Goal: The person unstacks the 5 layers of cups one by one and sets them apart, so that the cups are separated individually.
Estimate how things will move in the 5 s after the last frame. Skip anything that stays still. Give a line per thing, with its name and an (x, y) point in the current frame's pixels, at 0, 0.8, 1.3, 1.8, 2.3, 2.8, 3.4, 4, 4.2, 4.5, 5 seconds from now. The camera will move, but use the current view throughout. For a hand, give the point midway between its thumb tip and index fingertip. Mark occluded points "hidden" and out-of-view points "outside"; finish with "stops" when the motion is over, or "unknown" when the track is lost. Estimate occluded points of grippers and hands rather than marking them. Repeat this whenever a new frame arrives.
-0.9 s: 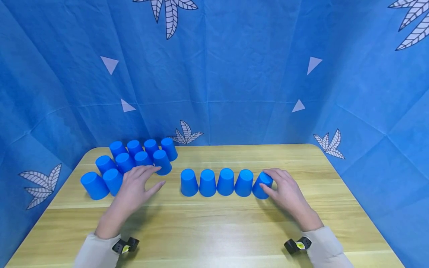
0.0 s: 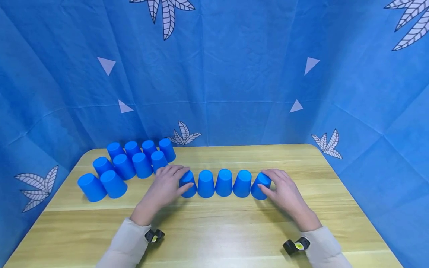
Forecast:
blue plastic cup: (188, 183) (170, 179) (154, 179) (133, 181) stops
left hand: (193, 176) (174, 170) (155, 170) (136, 172) (135, 173) (136, 173) (149, 171) (183, 171) (195, 172) (207, 175) (214, 176)

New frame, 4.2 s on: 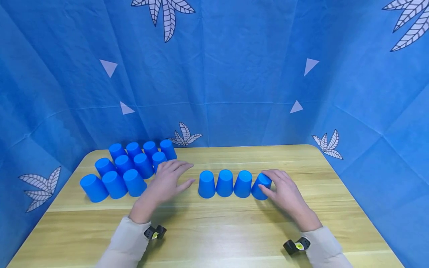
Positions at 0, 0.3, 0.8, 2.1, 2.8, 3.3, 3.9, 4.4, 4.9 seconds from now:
blue plastic cup: (206, 184) (206, 184) (208, 185) (170, 182) (156, 180) stops
left hand: (195, 173) (208, 175) (215, 176) (176, 172) (160, 170) (169, 169) (204, 174) (224, 176) (232, 176)

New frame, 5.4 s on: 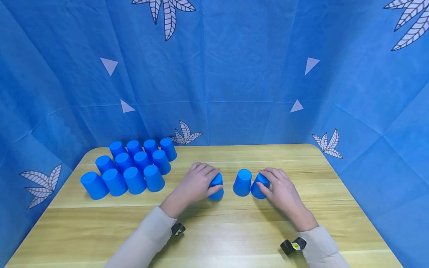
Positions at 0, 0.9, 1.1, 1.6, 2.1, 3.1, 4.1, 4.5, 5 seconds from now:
blue plastic cup: (216, 187) (176, 194) (167, 197) (141, 205) (108, 204) (86, 205) (82, 204) stops
left hand: (223, 178) (182, 185) (173, 188) (145, 195) (112, 193) (90, 190) (159, 180) (190, 178) (221, 176)

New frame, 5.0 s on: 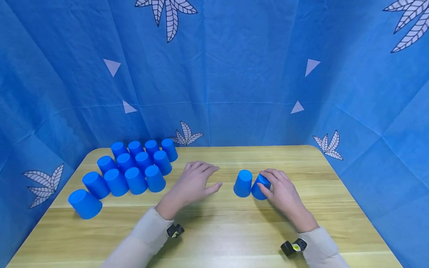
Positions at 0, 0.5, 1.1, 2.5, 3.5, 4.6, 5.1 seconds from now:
blue plastic cup: (243, 183) (243, 183) (245, 183) (191, 196) (137, 201) (109, 202) (108, 201)
left hand: (221, 176) (241, 175) (249, 175) (196, 187) (138, 192) (109, 190) (110, 191)

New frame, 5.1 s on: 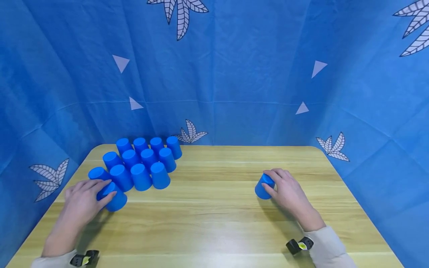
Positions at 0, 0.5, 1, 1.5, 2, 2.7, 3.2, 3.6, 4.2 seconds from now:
blue plastic cup: (264, 186) (246, 187) (217, 191) (187, 193) (159, 196) (135, 197) stops
left hand: (116, 186) (115, 186) (115, 187) (114, 186) (115, 186) (115, 187) (114, 186) (117, 184) (139, 184)
right hand: (264, 178) (243, 178) (213, 184) (182, 186) (156, 188) (132, 189) (128, 189) (137, 191) (159, 193)

